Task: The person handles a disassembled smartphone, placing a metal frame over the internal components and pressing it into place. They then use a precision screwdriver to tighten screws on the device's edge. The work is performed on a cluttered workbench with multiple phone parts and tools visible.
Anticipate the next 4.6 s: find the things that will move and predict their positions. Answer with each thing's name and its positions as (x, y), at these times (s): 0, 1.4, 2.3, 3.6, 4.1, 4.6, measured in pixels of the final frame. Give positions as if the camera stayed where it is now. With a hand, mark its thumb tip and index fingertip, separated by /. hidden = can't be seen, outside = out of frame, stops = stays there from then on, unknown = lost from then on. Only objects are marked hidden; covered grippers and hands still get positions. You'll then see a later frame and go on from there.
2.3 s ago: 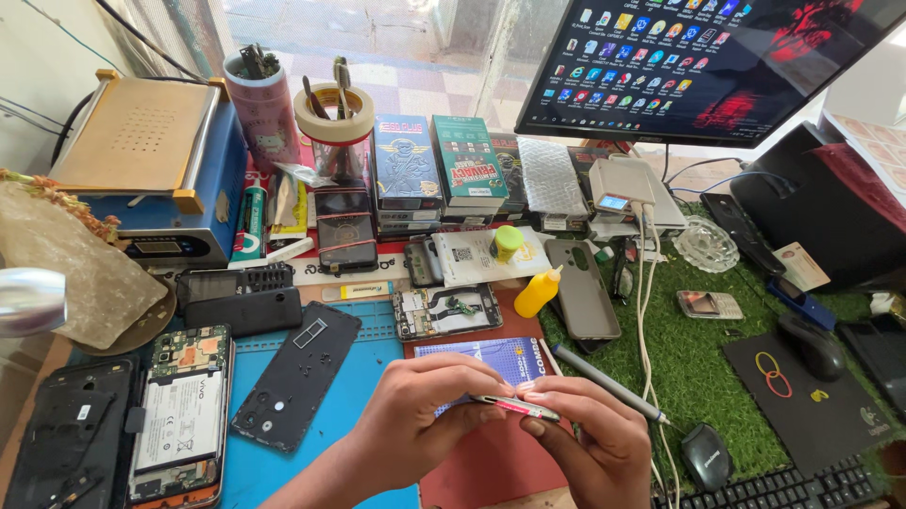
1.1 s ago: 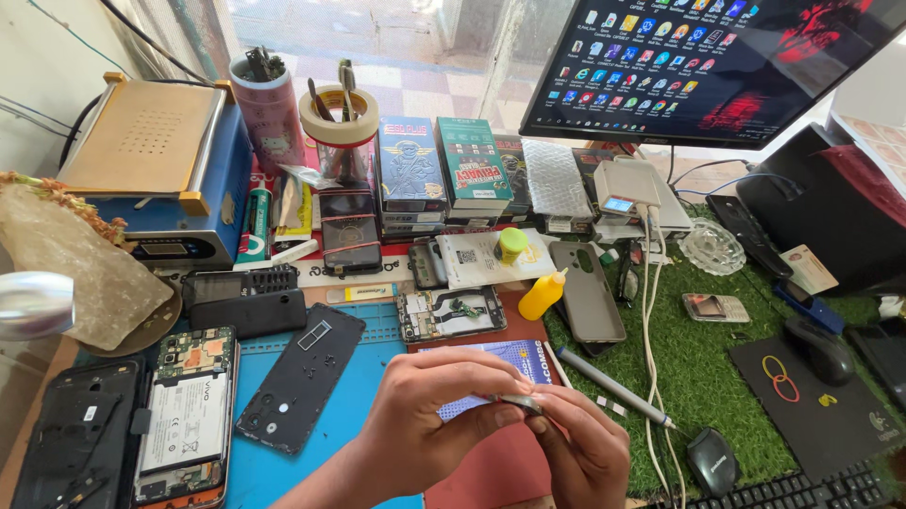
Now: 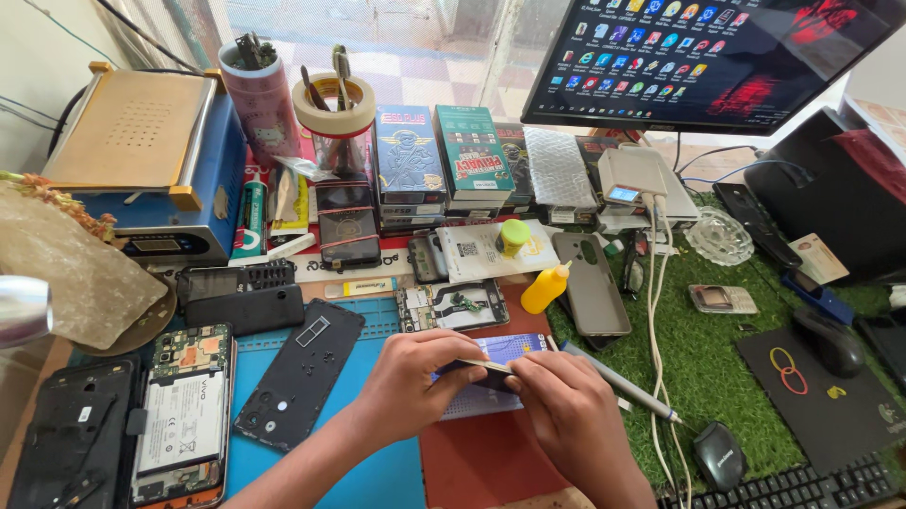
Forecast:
smartphone with back cover removed: (486, 372) (506, 374) (512, 376) (537, 372) (541, 365) (532, 364)
left hand: (480, 374)/(480, 358) (475, 369)/(476, 350) (473, 367)/(473, 349) (523, 374)/(525, 353) (536, 360)/(539, 346) (524, 352)/(527, 336)
right hand: (512, 384)/(515, 366) (540, 391)/(546, 366) (558, 399)/(563, 371) (554, 385)/(548, 363) (553, 369)/(552, 348) (561, 373)/(566, 358)

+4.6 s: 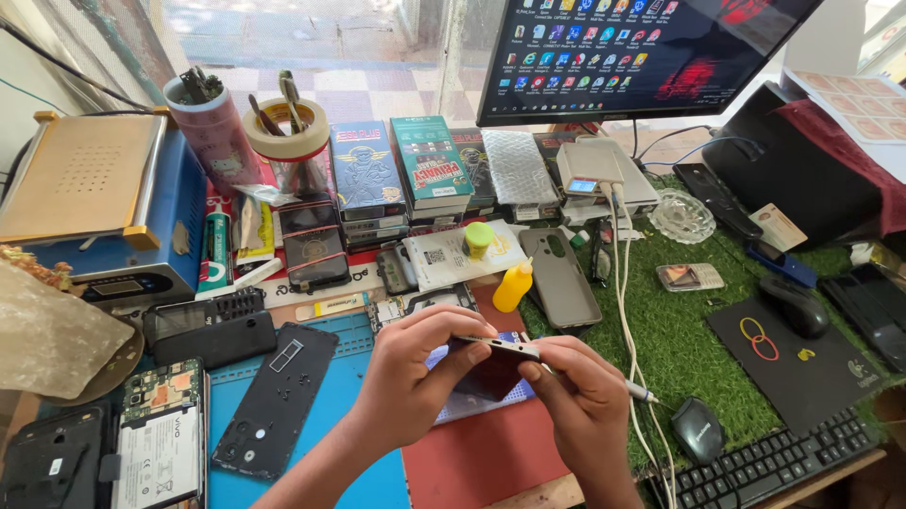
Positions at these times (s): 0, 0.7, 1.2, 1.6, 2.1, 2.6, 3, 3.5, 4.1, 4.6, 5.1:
smartphone with back cover removed: (494, 362) (470, 378) (472, 375) (472, 374) (487, 378) (510, 379) (509, 380) (508, 370) (499, 383) stops
left hand: (481, 352)/(483, 336) (466, 393)/(464, 364) (464, 384)/(460, 366) (468, 381)/(466, 365) (467, 382)/(466, 360) (490, 377)/(491, 371) (490, 377)/(489, 366) (467, 363)/(474, 351) (483, 390)/(485, 360) (492, 399)/(497, 393) (494, 397)/(496, 392)
right hand: (526, 368)/(530, 353) (488, 393)/(488, 370) (485, 386)/(492, 365) (487, 384)/(489, 367) (509, 388)/(513, 368) (533, 395)/(535, 368) (537, 396)/(538, 377) (542, 403)/(546, 372) (523, 405)/(530, 381) (524, 404)/(529, 378) unknown

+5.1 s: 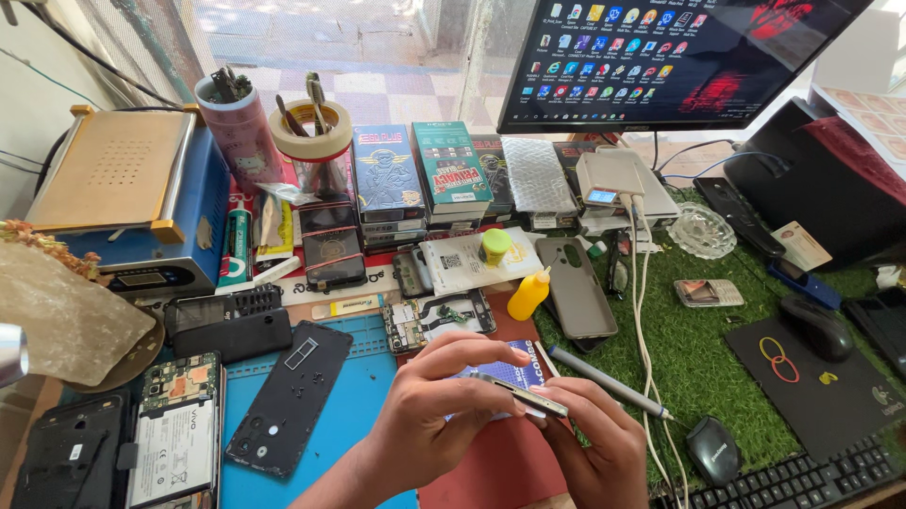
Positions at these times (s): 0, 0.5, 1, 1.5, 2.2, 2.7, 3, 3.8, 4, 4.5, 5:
smartphone with back cover removed: (520, 396) (515, 410) (513, 407) (516, 406) (524, 411) (525, 411) (535, 409) (503, 382) (499, 382) (489, 387) (488, 388)
left hand: (512, 409)/(515, 404) (525, 426)/(518, 387) (525, 421)/(507, 383) (530, 419)/(510, 389) (516, 422)/(511, 415) (521, 425)/(505, 415) (527, 417)/(532, 392) (460, 373)/(465, 352) (459, 375)/(464, 354) (476, 391)/(468, 369) (473, 390)/(469, 369)

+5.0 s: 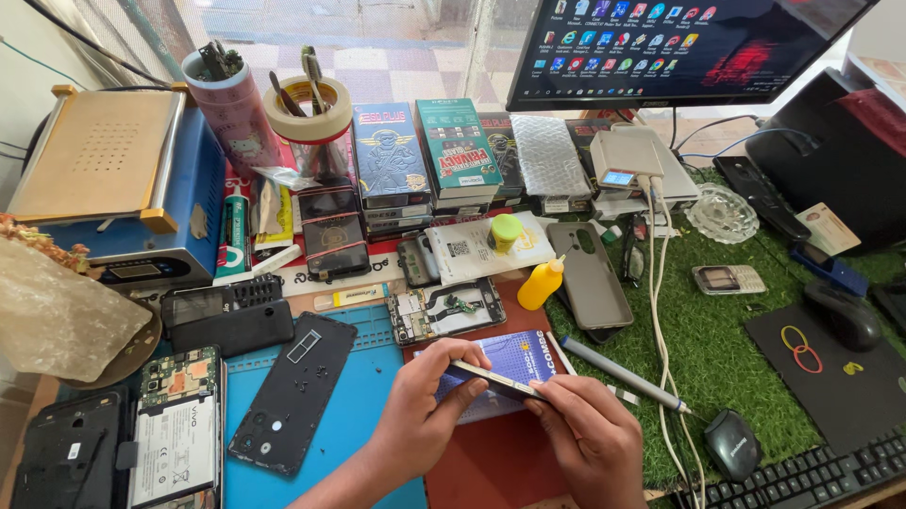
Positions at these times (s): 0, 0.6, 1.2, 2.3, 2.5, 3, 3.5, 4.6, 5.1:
smartphone with back cover removed: (498, 382) (509, 379) (517, 375) (487, 376) (483, 377) (487, 380) (488, 383) (468, 392) (468, 392)
gray and blue precision screwdriver: (623, 373) (623, 373) (623, 373) (623, 373) (623, 373) (623, 373) (618, 375) (612, 483) (620, 477)
left hand: (484, 384)/(479, 363) (476, 370)/(464, 352) (476, 383)/(467, 360) (453, 427)/(457, 344) (456, 427)/(452, 328) (458, 426)/(450, 339) (460, 433)/(447, 354) outside/(73, 494) outside
right hand: (534, 405)/(541, 386) (550, 393)/(572, 350) (576, 391)/(583, 372) (556, 410)/(554, 383) (550, 405)/(551, 386) (583, 394)/(589, 377) (629, 389)/(633, 367) (599, 435)/(586, 446) (618, 462)/(609, 463)

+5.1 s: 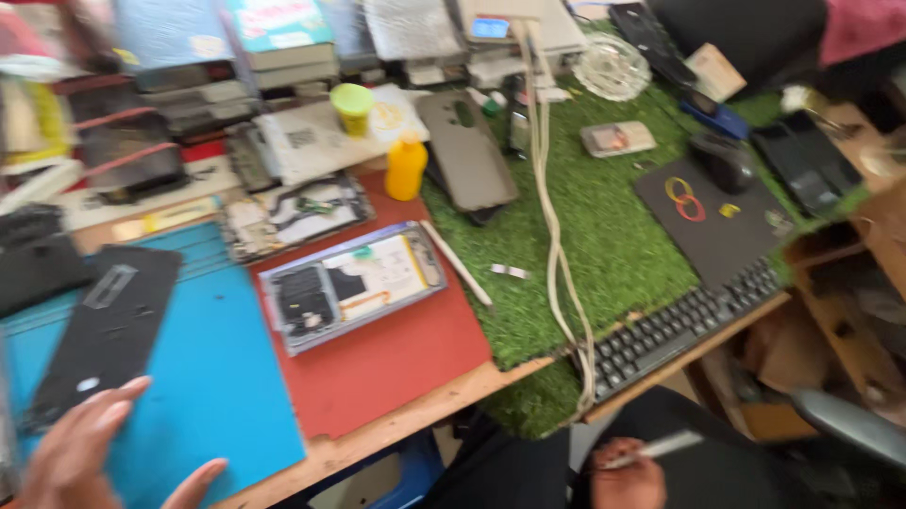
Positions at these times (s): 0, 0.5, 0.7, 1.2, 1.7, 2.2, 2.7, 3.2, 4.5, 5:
gray and blue precision screwdriver: (648, 451) (772, 439) (630, 385) (544, 378) (546, 382) (546, 385) (555, 384) (579, 376) (581, 384) (616, 357)
left hand: (213, 464)/(128, 405) (240, 390)/(244, 368) (293, 394)/(297, 375) (323, 400)/(342, 377) (335, 391)/(346, 366) (319, 398)/(328, 397) (328, 403)/(326, 400) (448, 394)/(450, 394) (452, 394)/(451, 388) (459, 401)/(450, 357)
right hand: (647, 438)/(637, 437) outside/(771, 487) (597, 399)/(595, 373) (514, 392)/(510, 369) (518, 395)/(514, 371) (517, 399)/(514, 374) (529, 396)/(526, 372) (554, 390)/(551, 365) (547, 393)/(550, 367) (569, 370)/(576, 342)

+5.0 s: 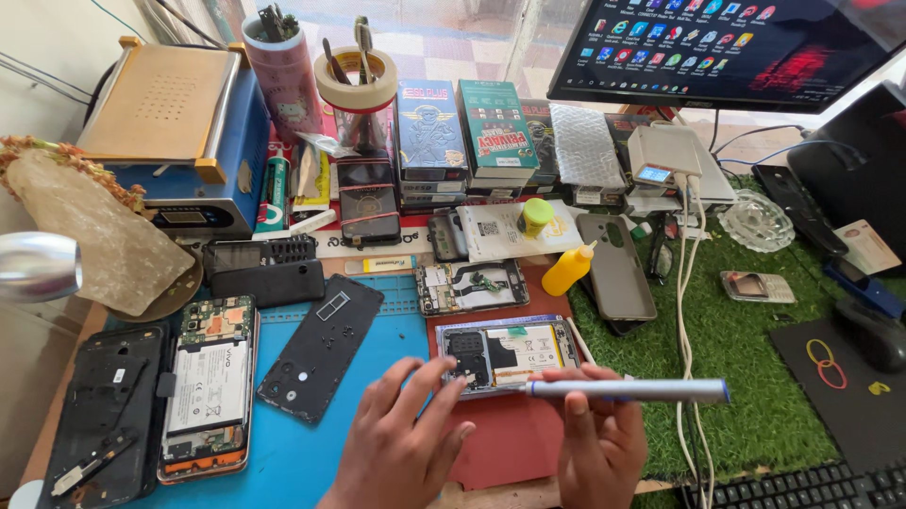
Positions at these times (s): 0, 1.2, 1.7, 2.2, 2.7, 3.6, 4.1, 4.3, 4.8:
gray and blue precision screwdriver: (626, 389) (597, 374) (599, 376) (602, 376) (607, 376) (593, 382) (593, 384) (600, 382) (579, 365)
left hand: (465, 430)/(456, 385) (472, 432)/(467, 385) (475, 422)/(475, 403) (475, 422)/(467, 412) (472, 426)/(462, 421) (473, 428)/(462, 420) (475, 428)/(461, 417) (475, 430)/(463, 403) (484, 443)/(469, 381)
right hand: (577, 400)/(583, 370) (548, 390)/(559, 357) (562, 393)/(563, 362) (566, 394)/(566, 366) (572, 396)/(571, 365) (557, 401)/(559, 370) (552, 403)/(555, 373) (556, 399)/(561, 369) (535, 386)/(541, 356)

